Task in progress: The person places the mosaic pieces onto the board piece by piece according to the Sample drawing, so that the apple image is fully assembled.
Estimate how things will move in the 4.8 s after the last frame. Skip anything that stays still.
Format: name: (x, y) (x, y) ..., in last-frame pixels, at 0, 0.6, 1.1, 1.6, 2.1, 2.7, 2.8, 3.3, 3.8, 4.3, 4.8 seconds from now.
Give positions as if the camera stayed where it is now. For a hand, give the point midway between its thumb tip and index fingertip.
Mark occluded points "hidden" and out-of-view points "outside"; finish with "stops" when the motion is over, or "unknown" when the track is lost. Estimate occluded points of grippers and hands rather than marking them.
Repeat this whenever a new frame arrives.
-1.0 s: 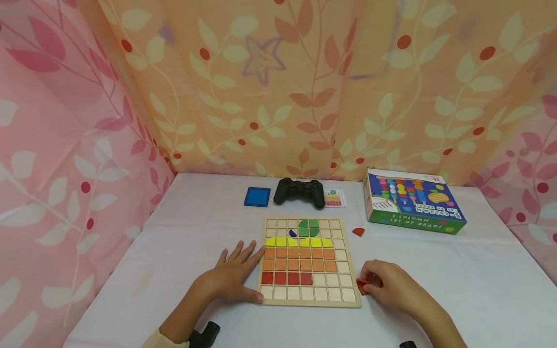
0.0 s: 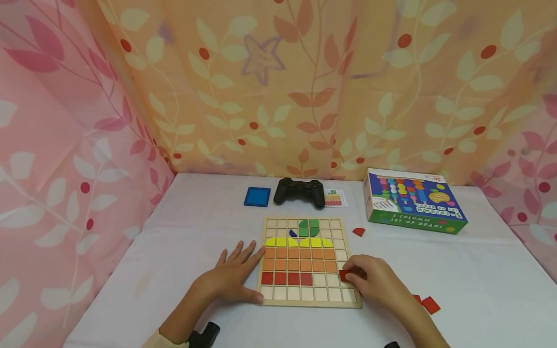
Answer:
red square tile: (346, 276) (320, 279) stops
red square tile: hidden (376, 266) (376, 266) (375, 268) (374, 268) (354, 273) (350, 275) (330, 278) stops
right hand: (343, 277) (317, 281) (318, 286) (362, 274) (368, 275) (351, 280) (347, 280) (327, 285) (333, 286) (339, 277) (355, 266)

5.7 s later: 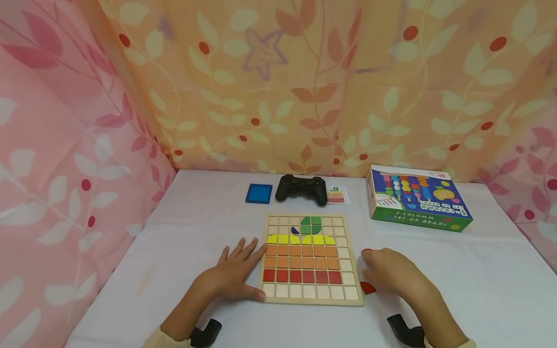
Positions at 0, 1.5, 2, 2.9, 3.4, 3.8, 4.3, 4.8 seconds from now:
red quarter-circle tile: (366, 251) (341, 282) (333, 287) (274, 283) (266, 284) (269, 287) stops
right hand: (363, 271) (341, 285) (332, 292) (274, 284) (261, 278) (260, 278) (262, 290) (263, 293)

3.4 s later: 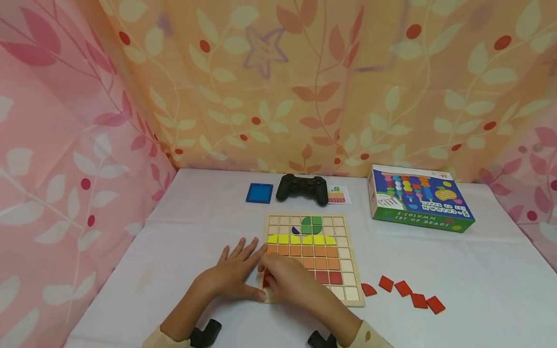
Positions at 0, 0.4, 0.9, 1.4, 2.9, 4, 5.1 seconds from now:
red square tile: (386, 283) (386, 283) (386, 283) (386, 283) (386, 283) (377, 278) (284, 288)
right hand: (261, 279) (260, 278) (262, 290) (263, 293) (275, 304) (373, 284) (282, 293)

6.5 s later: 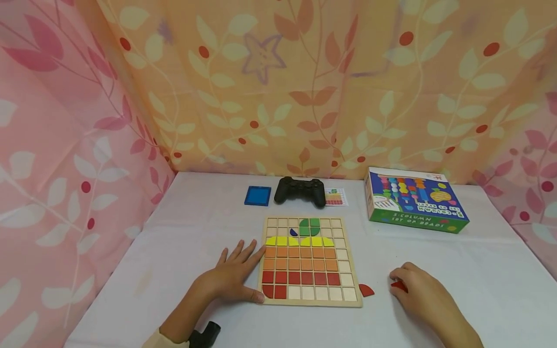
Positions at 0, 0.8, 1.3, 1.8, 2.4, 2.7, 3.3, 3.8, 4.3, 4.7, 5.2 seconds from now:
red square tile: (399, 286) (372, 286) (326, 287) (294, 290) stops
right hand: (389, 289) (364, 292) (319, 294) (288, 298) (287, 300) (295, 301) (309, 304) (334, 299) (373, 296) (398, 300) (414, 304)

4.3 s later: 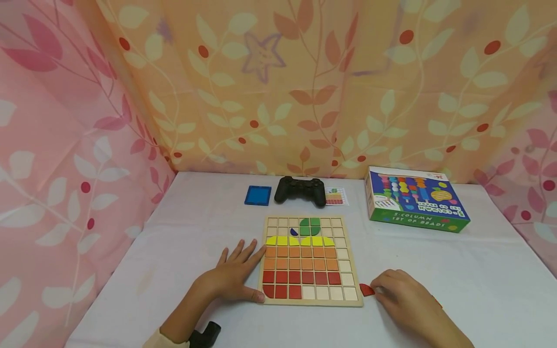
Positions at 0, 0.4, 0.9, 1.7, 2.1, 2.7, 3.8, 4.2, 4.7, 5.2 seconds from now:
red square tile: (415, 300) (415, 300) (416, 296) (382, 286) (379, 286) (378, 286) (373, 287) (372, 285) (356, 278) (335, 277)
right hand: (373, 296) (398, 299) (414, 304) (377, 294) (373, 292) (373, 292) (369, 292) (368, 289) (353, 282) (333, 281)

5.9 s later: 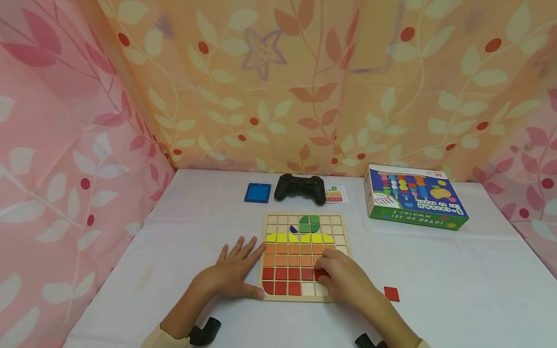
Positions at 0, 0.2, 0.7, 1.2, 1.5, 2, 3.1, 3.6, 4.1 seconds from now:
red square tile: (320, 275) (314, 274) (306, 282) (305, 286) stops
right hand: (316, 278) (311, 279) (301, 287) (301, 292) (303, 291) (301, 294) (301, 293) (302, 294) (344, 283)

